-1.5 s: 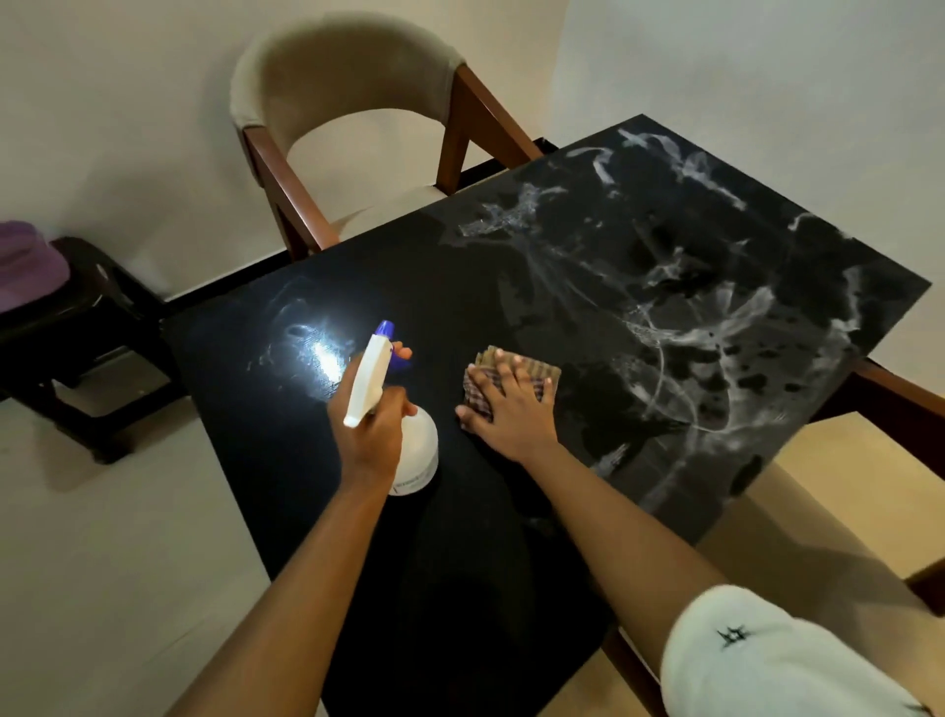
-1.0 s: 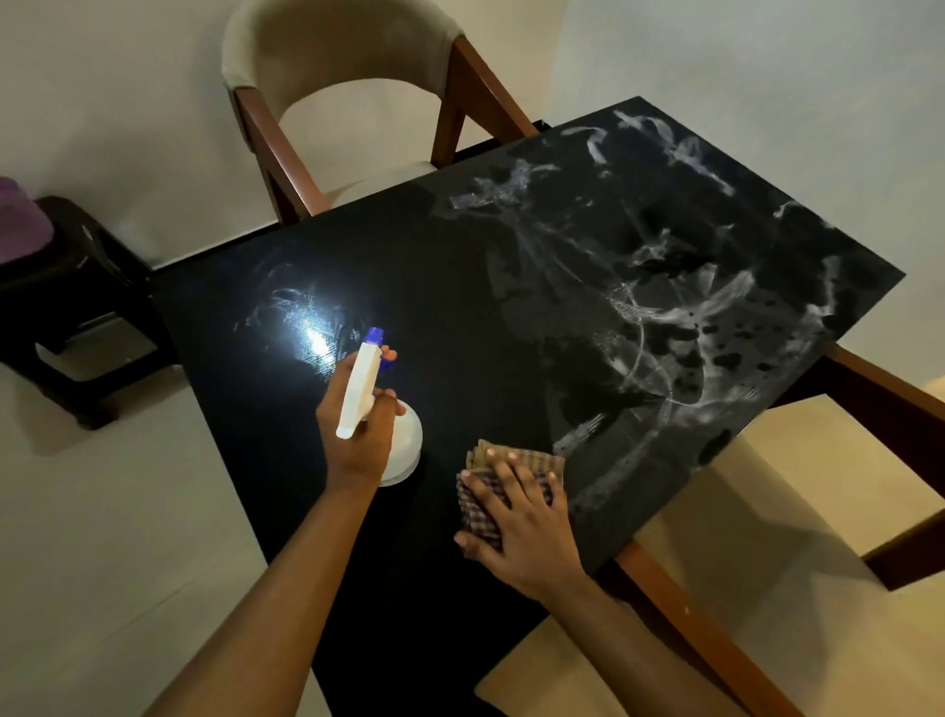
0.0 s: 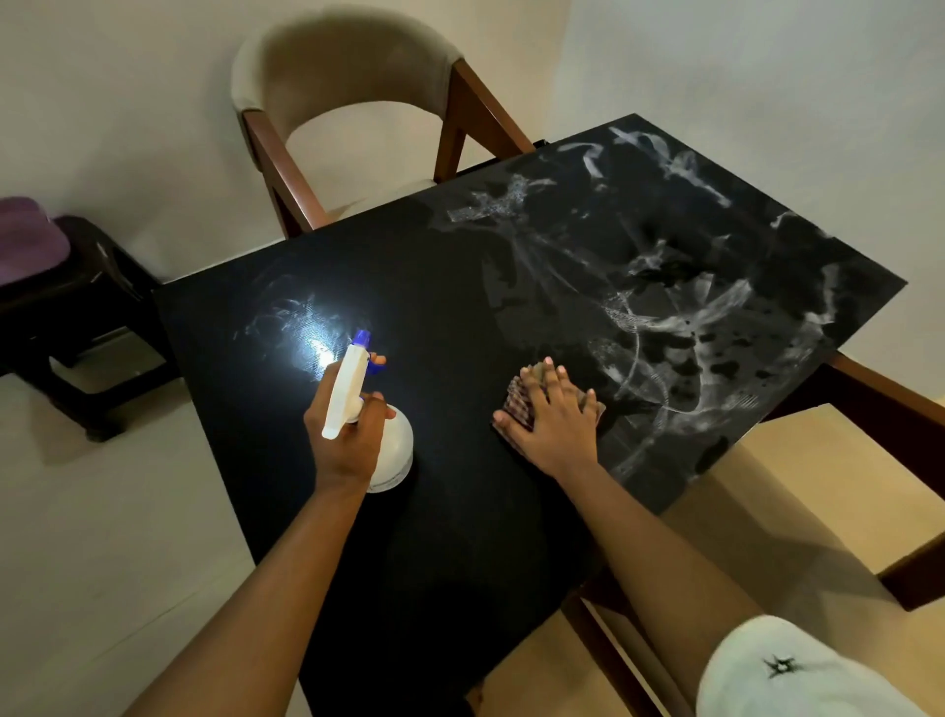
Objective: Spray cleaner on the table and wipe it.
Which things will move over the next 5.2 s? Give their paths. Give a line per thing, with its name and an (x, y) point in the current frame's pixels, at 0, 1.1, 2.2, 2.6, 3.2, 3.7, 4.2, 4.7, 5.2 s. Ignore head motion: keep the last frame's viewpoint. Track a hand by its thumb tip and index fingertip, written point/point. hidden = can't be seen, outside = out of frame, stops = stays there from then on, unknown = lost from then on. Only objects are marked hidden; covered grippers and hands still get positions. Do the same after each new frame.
white spray bottle with blue nozzle: (372, 421) (379, 421) (399, 397) (403, 342) (394, 268) (384, 215) stops
checkered cloth: (543, 399) (600, 479) (620, 465) (634, 370) (511, 302) (433, 197) (484, 247) (441, 191) (485, 247)
left hand: (371, 390)/(353, 363) (380, 390)/(357, 366) (412, 331)/(418, 306) (426, 275)/(423, 269) (383, 235)/(389, 198) (380, 192)/(364, 165) (380, 191)/(360, 182) stops
right hand: (499, 411)/(529, 370) (561, 489)/(583, 440) (620, 410)/(603, 428) (641, 321)/(614, 338) (479, 313)/(488, 294) (402, 193)/(417, 183) (452, 254)/(468, 228) (408, 188)/(432, 171) (452, 245)/(487, 220)

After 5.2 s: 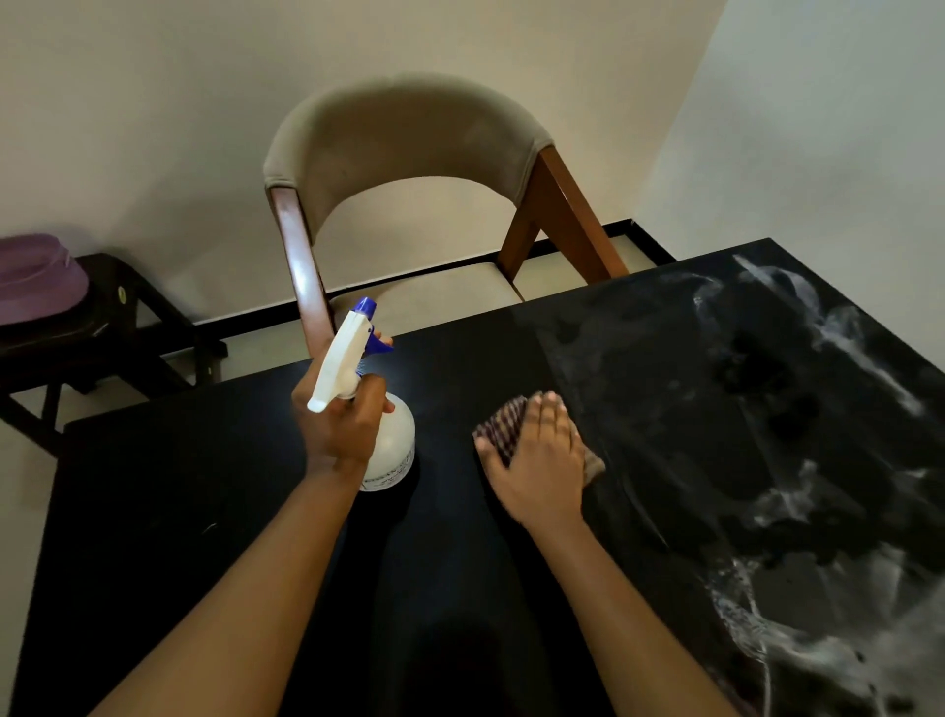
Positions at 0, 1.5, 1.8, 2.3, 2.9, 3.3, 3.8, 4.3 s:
white spray bottle with blue nozzle: (372, 409) (371, 415) (370, 575) outside hidden outside hidden outside
checkered cloth: (532, 439) (578, 622) (575, 603) outside outside outside outside (340, 668)
left hand: (376, 375)/(359, 346) (374, 381)/(362, 345) (381, 504)/(386, 449) outside outside outside outside outside
right hand: (482, 432)/(543, 392) (532, 652)/(546, 555) (528, 627)/(541, 536) outside outside outside outside (320, 686)/(327, 659)

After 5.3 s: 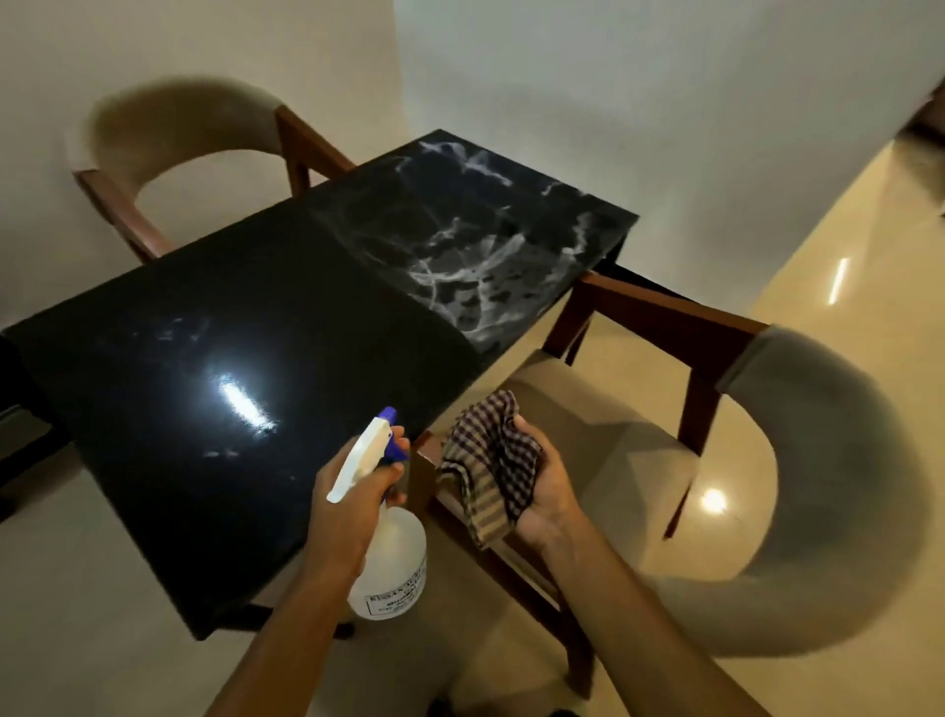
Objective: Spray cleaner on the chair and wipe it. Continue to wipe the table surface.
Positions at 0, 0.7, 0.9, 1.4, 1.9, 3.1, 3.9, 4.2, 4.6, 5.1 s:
white spray bottle with blue nozzle: (384, 523) (632, 411) (690, 380) (732, 344) (733, 296) (613, 334) (582, 348) (576, 345) (563, 339) (552, 319)
checkered cloth: (487, 464) (705, 345) (730, 322) (753, 287) (720, 230) (487, 211) (482, 325) (498, 336) (449, 298) (434, 296)
left hand: (394, 468)/(396, 429) (612, 368)/(628, 339) (662, 349)/(678, 318) (718, 315)/(710, 290) (702, 280)/(702, 251) (572, 321)/(555, 332) (554, 349)/(536, 354) (549, 347)/(526, 356) (538, 340)/(521, 348) (527, 308)/(503, 334)
right hand: (509, 422)/(473, 421) (720, 313)/(695, 316) (748, 291)/(713, 294) (763, 262)/(745, 263) (715, 203)/(704, 215) (490, 208)/(471, 208) (500, 330)/(470, 343) (512, 342)/(486, 356) (472, 311)/(431, 321) (448, 302)/(411, 309)

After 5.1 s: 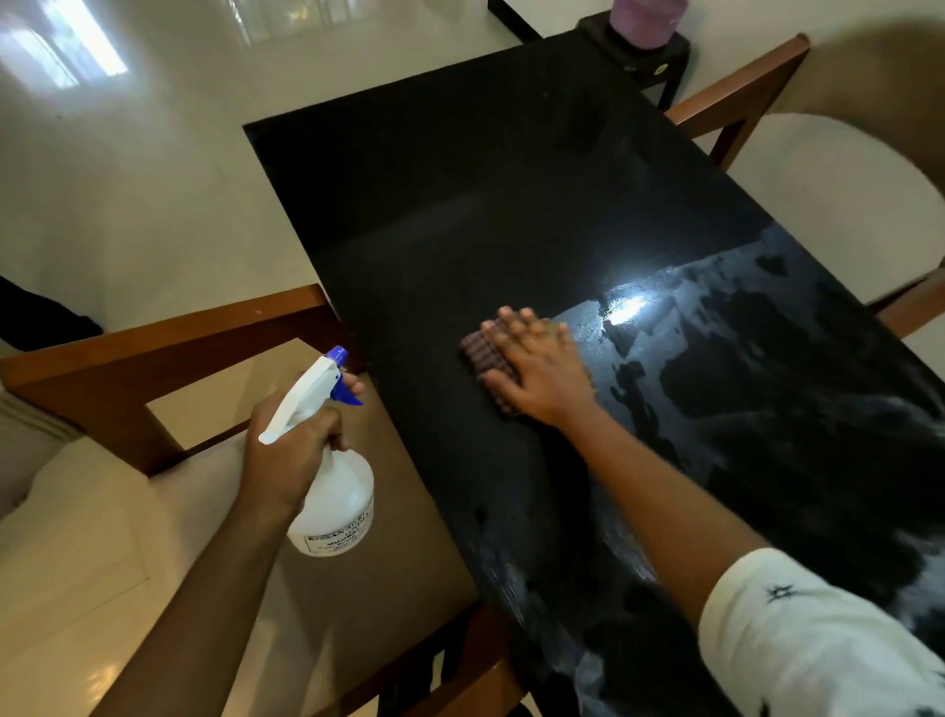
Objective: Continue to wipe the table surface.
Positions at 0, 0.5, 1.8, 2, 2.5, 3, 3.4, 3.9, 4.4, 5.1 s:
white spray bottle with blue nozzle: (328, 467) (375, 388) (548, 248) (553, 246) (551, 241) (578, 256) (583, 240) (615, 222) (624, 213) (628, 209)
checkered cloth: (509, 359) (515, 379) (619, 329) (681, 288) (698, 318) (702, 318) (688, 317) (685, 307) (703, 287) (718, 278)
left hand: (343, 416)/(333, 375) (397, 329)/(405, 293) (560, 213)/(577, 180) (562, 214)/(582, 175) (602, 200)/(624, 168) (657, 217)/(653, 198) (625, 195)/(644, 162) (625, 199)/(661, 159) (635, 185)/(676, 154) (647, 178)/(659, 142)
right hand: (488, 370)/(491, 321) (489, 404)/(488, 345) (593, 348)/(592, 297) (653, 289)/(664, 250) (677, 326)/(670, 285) (681, 316)/(674, 289) (658, 316)/(655, 282) (653, 321)/(648, 279) (668, 292)/(669, 254) (691, 282)/(689, 245)

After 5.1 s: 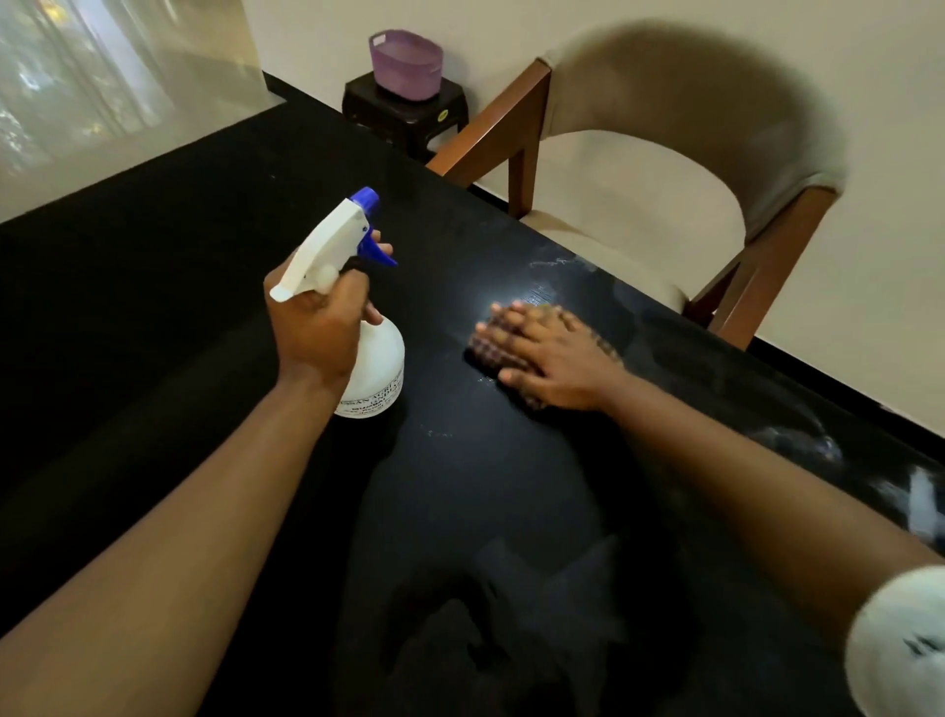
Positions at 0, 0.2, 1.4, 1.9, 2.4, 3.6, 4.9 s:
white spray bottle with blue nozzle: (351, 322) (352, 323) (354, 323) (150, 477) outside outside outside
checkered cloth: (532, 347) (527, 353) (595, 280) (403, 514) outside outside outside
left hand: (360, 274)/(353, 223) (358, 274)/(346, 224) (357, 277)/(345, 226) (122, 367)/(82, 291) outside outside outside
right hand: (501, 364)/(486, 316) (505, 366)/(490, 317) (567, 279)/(571, 249) (338, 527)/(325, 480) outside outside outside

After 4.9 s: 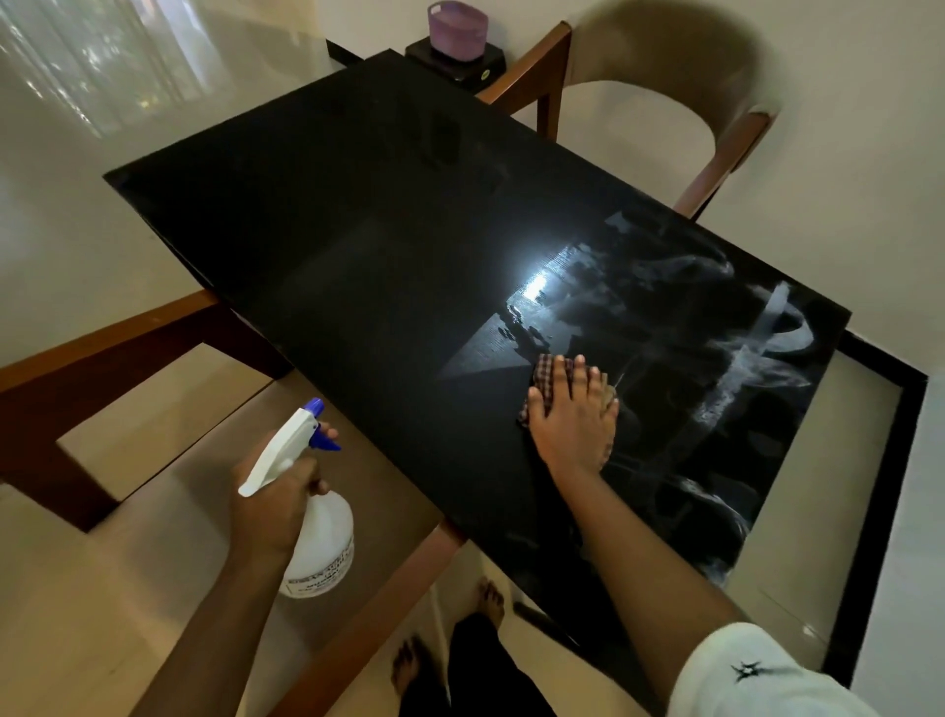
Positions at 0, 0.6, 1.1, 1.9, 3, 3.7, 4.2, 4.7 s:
white spray bottle with blue nozzle: (307, 509) (310, 474) (315, 450) (349, 371) (437, 311) (497, 266) (493, 277) (510, 239)
checkered cloth: (565, 396) (522, 376) (441, 388) (467, 347) (642, 306) (650, 279) (568, 276) (626, 280)
left hand: (309, 462)/(286, 434) (316, 424)/(293, 406) (313, 401)/(296, 374) (340, 329)/(319, 293) (441, 266)/(429, 227) (495, 236)/(501, 191) (499, 240)/(499, 205) (567, 211)/(575, 211)
right hand: (537, 390)/(567, 359) (494, 374)/(517, 340) (402, 393)/(415, 350) (423, 355)/(442, 311) (610, 296)/(642, 280) (628, 272)/(652, 254) (545, 275)/(563, 244) (601, 276)/(628, 252)

